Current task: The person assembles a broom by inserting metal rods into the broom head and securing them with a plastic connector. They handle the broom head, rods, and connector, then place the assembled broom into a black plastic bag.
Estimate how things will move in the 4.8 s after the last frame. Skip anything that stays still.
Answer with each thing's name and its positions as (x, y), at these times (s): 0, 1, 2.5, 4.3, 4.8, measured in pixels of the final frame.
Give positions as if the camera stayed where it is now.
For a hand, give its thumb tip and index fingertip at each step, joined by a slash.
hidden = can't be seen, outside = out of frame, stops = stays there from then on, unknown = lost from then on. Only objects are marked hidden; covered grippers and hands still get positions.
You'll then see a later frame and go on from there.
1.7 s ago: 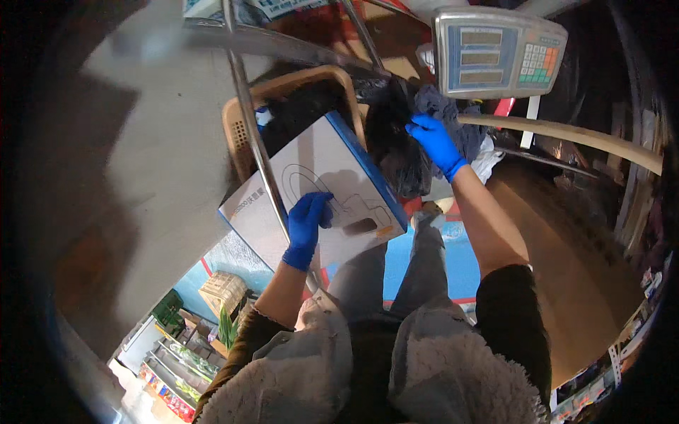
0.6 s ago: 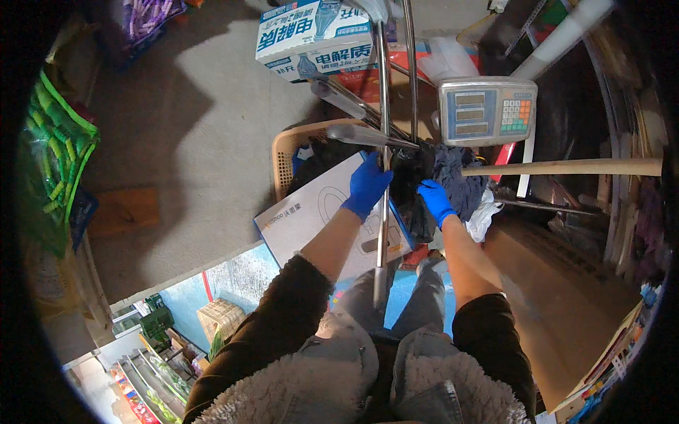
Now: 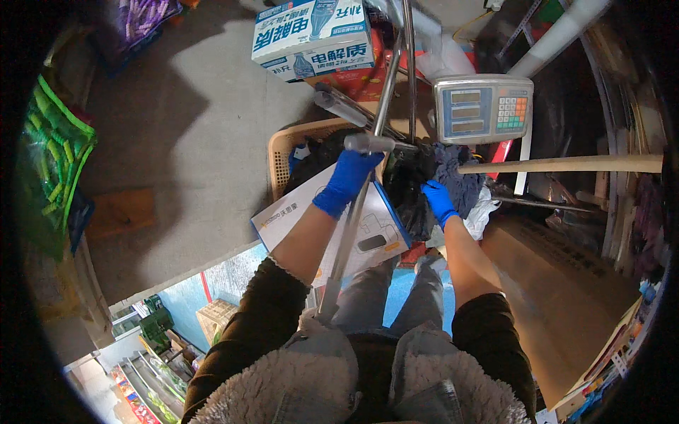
assembled broom with steel handle: (371, 148) (271, 117) (275, 183) stops
steel rod with pale grey grip: (390, 145) (390, 145) (527, 274) (453, 350) (316, 303)
bundle of steel rods with grey grips: (359, 111) (359, 111) (359, 111) (359, 111) (450, 264)
steel rod with ribbed end cap: (411, 69) (411, 69) (407, 159) (549, 231) (549, 231)
black plastic bag: (410, 191) (411, 198) (445, 224) stops
left hand: (379, 155)/(377, 151) (270, 181)/(263, 173) (431, 197)/(438, 192) (447, 318)/(460, 305) (360, 328)/(372, 324)
right hand: (419, 187)/(420, 184) (421, 207)/(422, 204) (475, 231)/(475, 224) (516, 285)/(511, 275) (442, 305)/(464, 284)

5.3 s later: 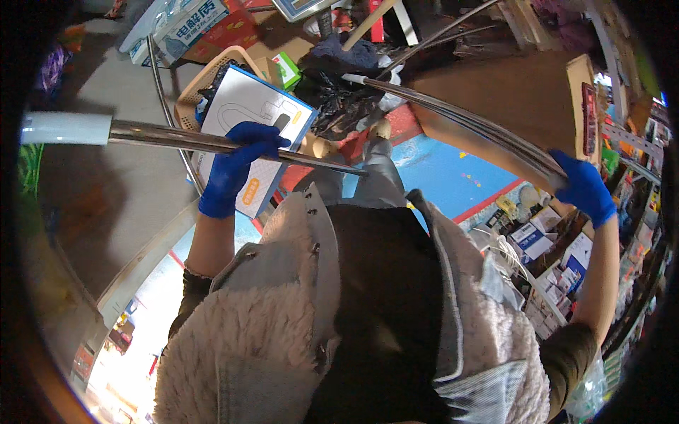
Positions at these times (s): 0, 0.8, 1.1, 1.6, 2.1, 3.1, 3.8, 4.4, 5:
steel rod with pale grey grip: (212, 144) (225, 143) (218, 145) (225, 142) (233, 174) (269, 199) (256, 199) (268, 196) (282, 218)
bundle of steel rods with grey grips: (472, 122) (458, 154) (467, 125) (461, 72) (430, 61) stops
steel rod with ribbed end cap: (435, 37) (435, 37) (435, 37) (435, 37) (435, 37) (420, 49) (515, 78) (461, 73) (434, 68)
left hand: (264, 146)/(270, 134) (272, 150)/(275, 142) (268, 148)/(272, 136) (280, 141)/(281, 131) (286, 161)/(288, 152) (308, 188)/(309, 176) (302, 183)/(306, 170) (317, 179)/(319, 169) (322, 194)/(324, 185)
right hand: (556, 189)/(549, 150) (504, 189)/(502, 169) (493, 139)/(487, 125) (489, 62)/(485, 58) (428, 60)/(422, 52) (389, 69)/(388, 72) (487, 75)/(486, 71) (450, 75)/(448, 76) (329, 110)/(330, 112)

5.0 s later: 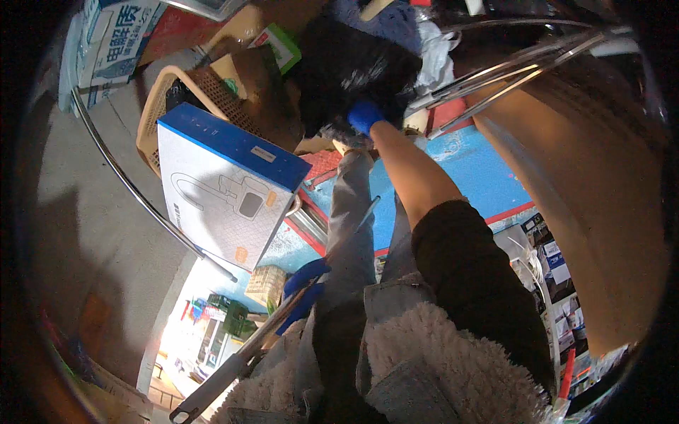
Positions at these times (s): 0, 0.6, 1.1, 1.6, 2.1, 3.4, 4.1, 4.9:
steel rod with pale grey grip: (274, 321) (291, 304) (287, 313) (232, 288) (245, 96) (255, 48) (222, 381) (410, 413)
white broom head in clear wrap: hidden hidden (376, 97) (353, 155) (350, 277) (613, 336) outside outside
black plastic bag: (355, 79) (361, 92) (362, 92) (340, 145) (413, 177) stops
left hand: (323, 280)/(326, 264) (330, 280)/(332, 266) (329, 279)/(331, 266) (291, 265)/(283, 245) (286, 146)/(288, 140) (292, 101)/(294, 92) (332, 401)/(350, 379) (446, 420)/(455, 402)
right hand: (345, 108)/(348, 107) (340, 88)/(346, 81) (368, 97)/(376, 88) (370, 194)/(389, 174) (387, 308)/(407, 289) (588, 367)/(601, 335) outside/(459, 420) (573, 401)/(574, 389)

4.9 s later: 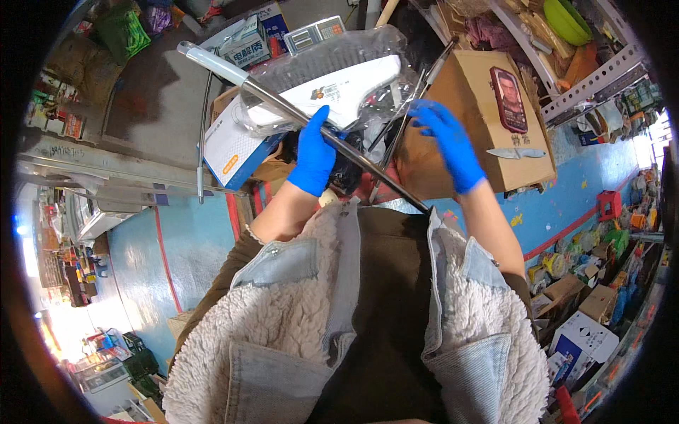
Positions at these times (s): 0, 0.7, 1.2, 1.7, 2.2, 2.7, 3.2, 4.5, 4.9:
steel rod with pale grey grip: (302, 119) (291, 124) (282, 119) (290, 118) (289, 108) (281, 119) (252, 126) (266, 238) (272, 260)
white broom head in clear wrap: (324, 85) (305, 90) (295, 85) (320, 81) (315, 76) (285, 85) (285, 95) (282, 223) (281, 237)
small knife: (515, 154) (519, 156) (369, 142) (364, 138) (363, 133) (478, 139) (508, 145) hidden (452, 226)
left hand: (320, 110)/(326, 102) (299, 109)/(305, 103) (296, 106)/(301, 98) (310, 106)/(318, 100) (315, 99)/(317, 91) (288, 104)/(290, 97) (286, 126)/(280, 117) (275, 249)/(267, 240) (274, 262)/(268, 247)
right hand: (428, 110)/(417, 107) (525, 161)/(526, 148) (391, 164)/(378, 139) (371, 145)/(364, 127) (366, 142)/(364, 135) (487, 153)/(485, 142) (522, 156)/(522, 144) (309, 187)/(307, 171) (343, 271)/(350, 255)

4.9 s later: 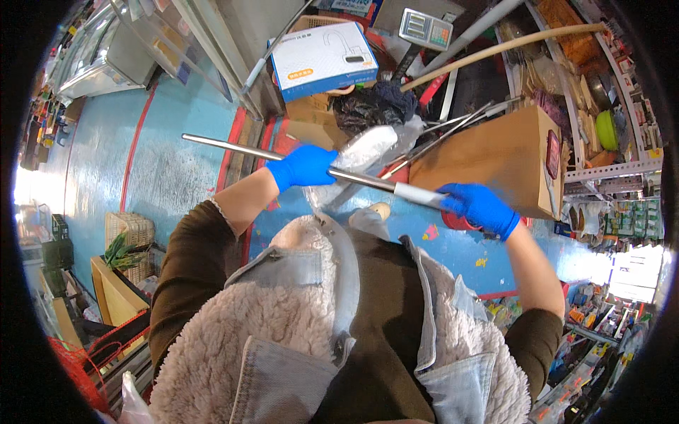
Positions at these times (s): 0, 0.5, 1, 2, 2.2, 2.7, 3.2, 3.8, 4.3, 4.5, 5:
steel rod with pale grey grip: (345, 175) (316, 172) (331, 178) (376, 138) (345, 164) (358, 168) (391, 125) (409, 106) (439, 106) (376, 115) (353, 149)
white broom head in clear wrap: (355, 159) (369, 166) (346, 160) (215, 85) (223, 80) (215, 74) (217, 62) (335, 87) (320, 74) (282, 68) (243, 60)
left hand: (333, 181)/(330, 164) (339, 187)/(339, 172) (315, 177)/(311, 167) (210, 98)/(218, 87) (217, 95)/(225, 85) (220, 88)/(226, 78) (220, 71)/(229, 61) (327, 101)/(339, 94) (313, 90)/(326, 84) (281, 81)/(292, 75) (238, 72)/(253, 64)
right hand: (441, 206)/(444, 197) (397, 226)/(400, 212) (396, 205)/(396, 193) (431, 232)/(434, 227) (419, 241)/(427, 234) (424, 240)/(434, 231) (428, 224)/(438, 214) (391, 93)/(395, 92) (428, 125)/(422, 125) (425, 191)/(428, 184) (431, 231)/(434, 222)

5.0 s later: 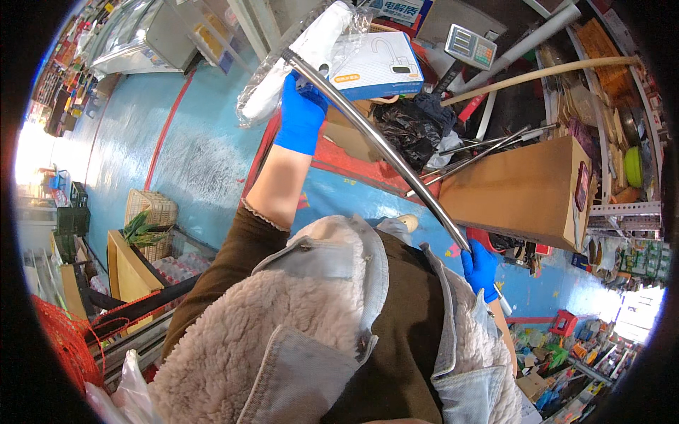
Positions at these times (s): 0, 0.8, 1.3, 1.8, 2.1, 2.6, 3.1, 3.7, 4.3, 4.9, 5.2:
steel rod with pale grey grip: (398, 161) (419, 172) (401, 168) (396, 194) (387, 192) (426, 159) (372, 193) (372, 187) (372, 190) (442, 169) (491, 137)
white broom head in clear wrap: (297, 58) (264, 54) (294, 41) (282, 7) outside (299, 10) outside (186, 31) (231, 28) (423, 12) outside
left hand: (291, 70)/(306, 63) (273, 66)/(279, 59) (294, 62)/(301, 53) (258, 35)/(274, 25) (263, 35)/(288, 21) (282, 29)/(299, 20) (263, 35)/(296, 13) (180, 53)/(194, 38) (216, 47)/(224, 36) (408, 38)/(417, 42) (396, 166)/(400, 168)
right hand: (463, 251)/(467, 242) (481, 256)/(489, 239) (449, 250)/(447, 244) (432, 255)/(438, 240) (433, 251)/(421, 252) (453, 213)/(451, 209) (405, 258)/(402, 250) (467, 268)/(470, 260) (466, 279)/(472, 276) (473, 288)/(471, 287) (497, 224)/(499, 226)

